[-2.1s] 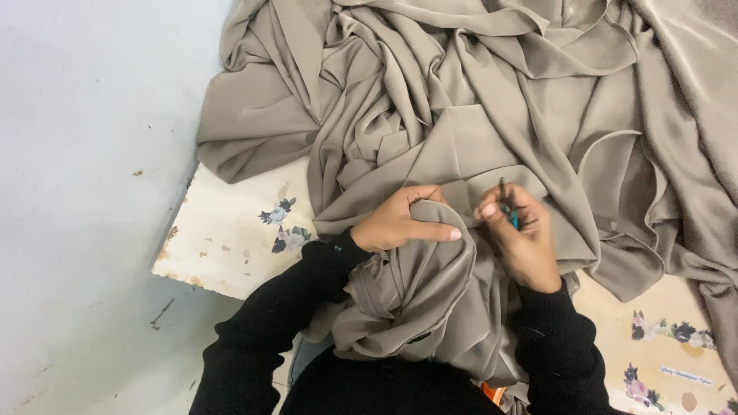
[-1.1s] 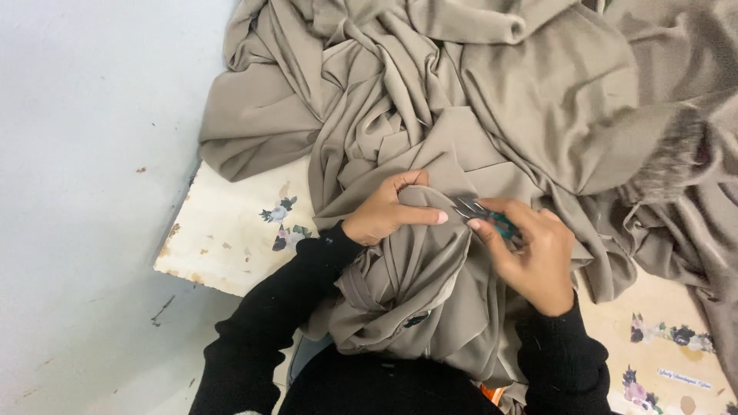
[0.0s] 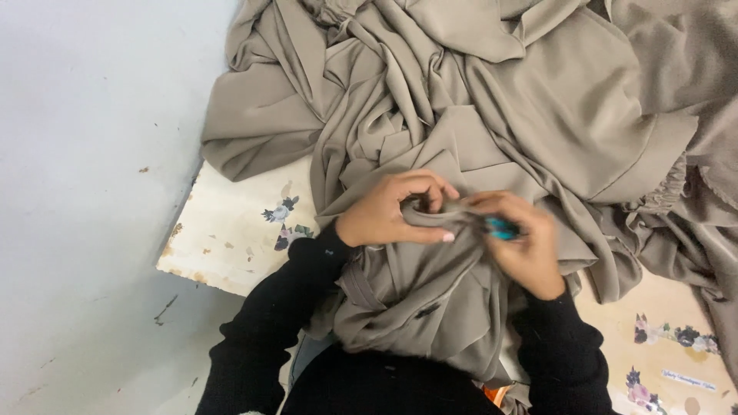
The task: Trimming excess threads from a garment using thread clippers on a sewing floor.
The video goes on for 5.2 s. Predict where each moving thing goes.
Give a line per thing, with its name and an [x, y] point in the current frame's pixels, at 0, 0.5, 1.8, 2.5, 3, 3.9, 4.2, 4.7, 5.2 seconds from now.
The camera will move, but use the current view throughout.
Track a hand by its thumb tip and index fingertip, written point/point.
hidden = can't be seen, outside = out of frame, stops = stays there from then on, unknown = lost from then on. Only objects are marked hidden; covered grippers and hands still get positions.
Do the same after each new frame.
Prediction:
teal thread clippers: [498, 227] [588, 197] [510, 198] [486, 185] [477, 192] [488, 193] [475, 224] [520, 230] [478, 195]
taupe garment with elastic waistband: [417, 282] [435, 260] [425, 243] [432, 265] [427, 272] [431, 277] stops
left hand: [453, 235]/[437, 213] [413, 204]/[413, 194] [395, 170]/[373, 117] [417, 204]/[416, 161] [415, 222]/[425, 176] [410, 228]/[425, 176] [423, 241]/[436, 185] [425, 201]/[433, 158] [428, 208]/[437, 162]
right hand: [468, 228]/[470, 215] [574, 189]/[577, 179] [545, 166]/[511, 159] [461, 189]/[474, 166] [456, 198]/[466, 185] [465, 190]/[472, 182] [453, 207]/[450, 200] [468, 234]/[474, 234] [458, 195]/[466, 187]

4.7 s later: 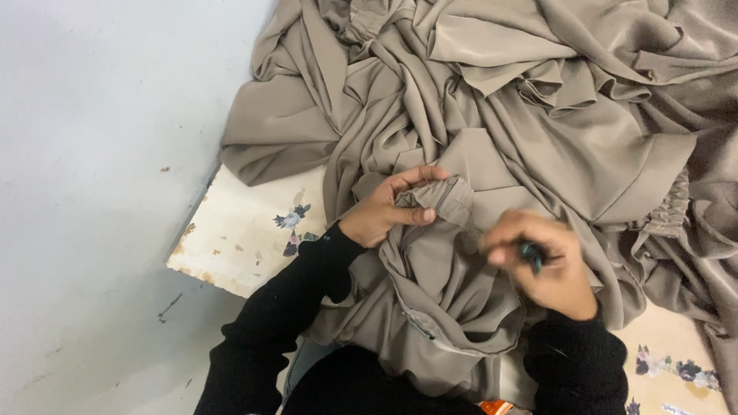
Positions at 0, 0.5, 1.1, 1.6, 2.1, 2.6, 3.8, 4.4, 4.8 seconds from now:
teal thread clippers: [530, 252] [490, 216] [492, 213] [482, 246] [521, 228] [495, 227] [525, 233] [517, 231] [498, 233]
taupe garment with elastic waistband: [438, 288] [442, 290] [437, 293] [431, 302] [447, 299] stops
left hand: [437, 219]/[447, 177] [440, 225]/[450, 181] [455, 217]/[451, 174] [463, 234]/[463, 187] [451, 218]/[459, 179] [454, 228]/[463, 186] [458, 239]/[466, 180] [453, 219]/[461, 173] [451, 220]/[464, 179]
right hand: [479, 253]/[485, 254] [471, 215]/[479, 208] [472, 203]/[468, 205] [479, 224]/[472, 217] [501, 227]/[513, 211] [483, 221]/[486, 217] [486, 224]/[509, 207] [496, 231]/[514, 216] [479, 231]/[487, 220]

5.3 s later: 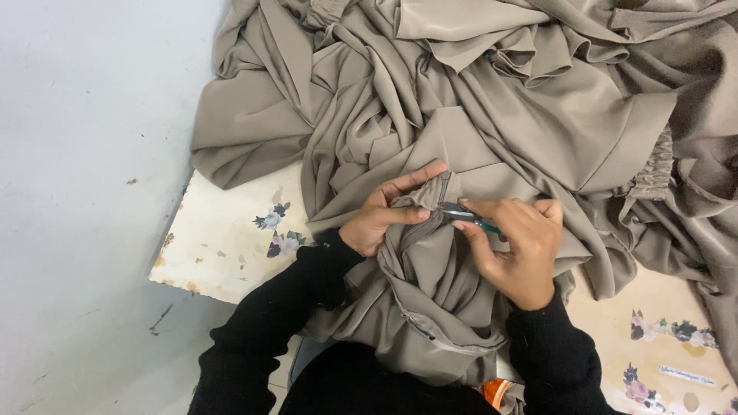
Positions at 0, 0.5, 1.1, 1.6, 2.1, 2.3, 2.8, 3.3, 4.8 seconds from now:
teal thread clippers: [473, 217] [466, 218] [476, 238] [465, 242] [499, 224] [514, 225] [509, 214] [490, 217] [473, 217]
left hand: [429, 214]/[439, 167] [436, 222]/[445, 171] [440, 225]/[448, 172] [438, 214]/[447, 169] [448, 225]/[443, 211] [443, 220]/[440, 207] [431, 205]/[436, 199] [438, 204]/[437, 197] [444, 210]/[437, 199]
right hand: [450, 216]/[460, 205] [449, 215]/[457, 205] [450, 224]/[452, 212] [458, 224]/[445, 213] [475, 206]/[474, 208] [464, 216]/[485, 182] [468, 210]/[493, 179] [463, 219]/[472, 202] [450, 215]/[466, 210]

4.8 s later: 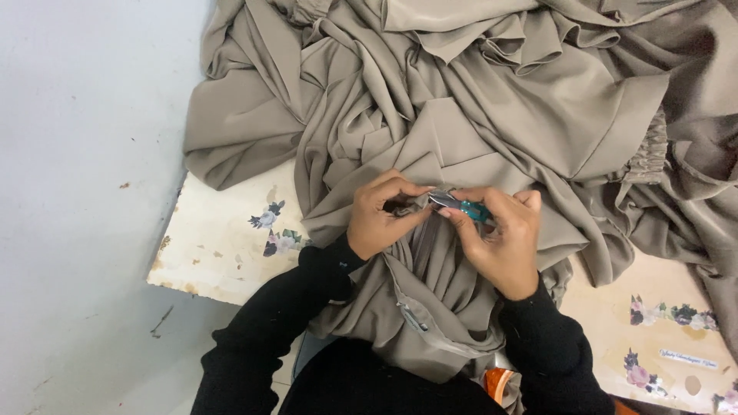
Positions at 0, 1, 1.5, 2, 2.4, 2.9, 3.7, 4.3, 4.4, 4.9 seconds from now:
teal thread clippers: [464, 207] [463, 208] [507, 205] [495, 210] [482, 212] [475, 218] [468, 229] [528, 211] [496, 227] [491, 209]
left hand: [435, 202]/[428, 192] [424, 197]/[424, 208] [431, 221]/[424, 230] [428, 222]/[420, 233] [430, 236]/[414, 238] [426, 237]/[416, 238] [423, 210]/[425, 224] [444, 215]/[435, 209] [443, 215]/[435, 211] [434, 199]/[434, 195]
right hand: [440, 207]/[457, 201] [444, 207]/[452, 201] [481, 185]/[478, 187] [459, 205]/[464, 202] [442, 227]/[459, 177] [454, 217]/[460, 209] [461, 230]/[463, 228] [487, 193]/[489, 187] [459, 222]/[460, 205] [467, 205]/[492, 195]

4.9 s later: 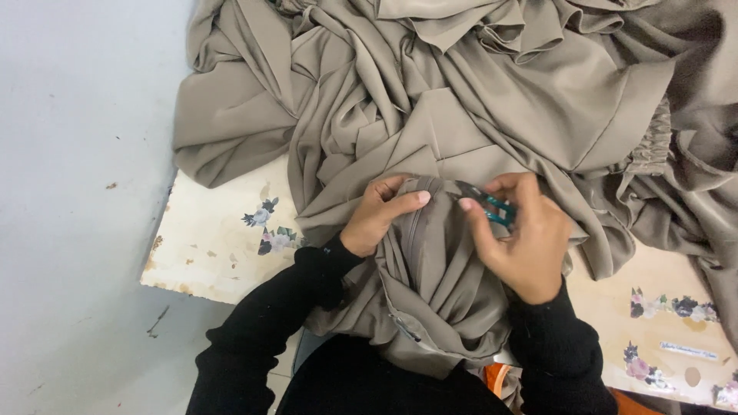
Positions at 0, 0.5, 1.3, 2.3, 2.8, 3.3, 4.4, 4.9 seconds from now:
teal thread clippers: [490, 205] [487, 205] [467, 213] hidden hidden hidden [578, 187] [559, 217]
taupe garment with elastic waistband: [430, 280] [429, 282] [428, 287] [554, 244] [499, 232] [440, 219] [428, 239] [420, 236]
left hand: [431, 195]/[431, 191] [433, 202]/[419, 190] [431, 208]/[422, 194] [460, 268]/[470, 273] [655, 373]/[640, 332] [535, 2]/[518, 33] [439, 205]/[414, 171] [457, 187]/[439, 178]
right hand: [465, 201]/[491, 191] [461, 198]/[493, 195] [446, 211]/[473, 203] unknown

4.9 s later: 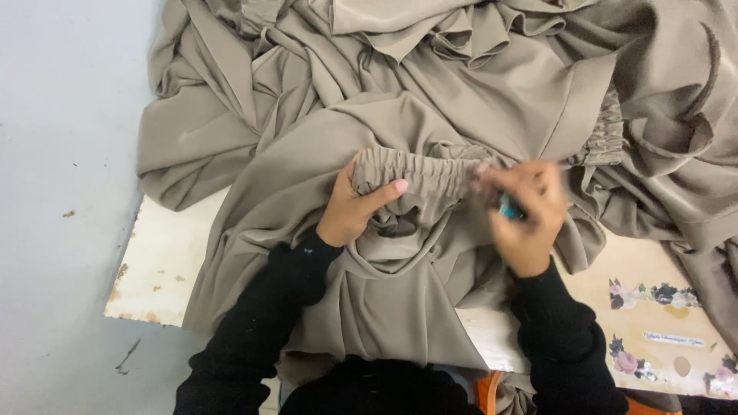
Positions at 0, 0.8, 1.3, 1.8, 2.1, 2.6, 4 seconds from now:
teal thread clippers: [509, 207] [472, 203] [450, 212] [464, 232] [524, 247] [500, 227] [508, 238]
taupe garment with elastic waistband: [375, 236] [377, 250] [378, 250] [379, 249] [375, 251] [379, 253] [381, 256]
left hand: [407, 185]/[390, 178] [409, 197]/[391, 173] [412, 200]/[396, 177] [407, 215]/[399, 176] [417, 223]/[405, 180] [418, 224]/[408, 194] [410, 218]/[397, 189]
right hand: [481, 193]/[482, 177] [460, 209]/[467, 190] [448, 210]/[447, 204] [440, 220]/[447, 201] [471, 247]/[473, 245] [456, 212]/[458, 215] [469, 205]/[490, 201]

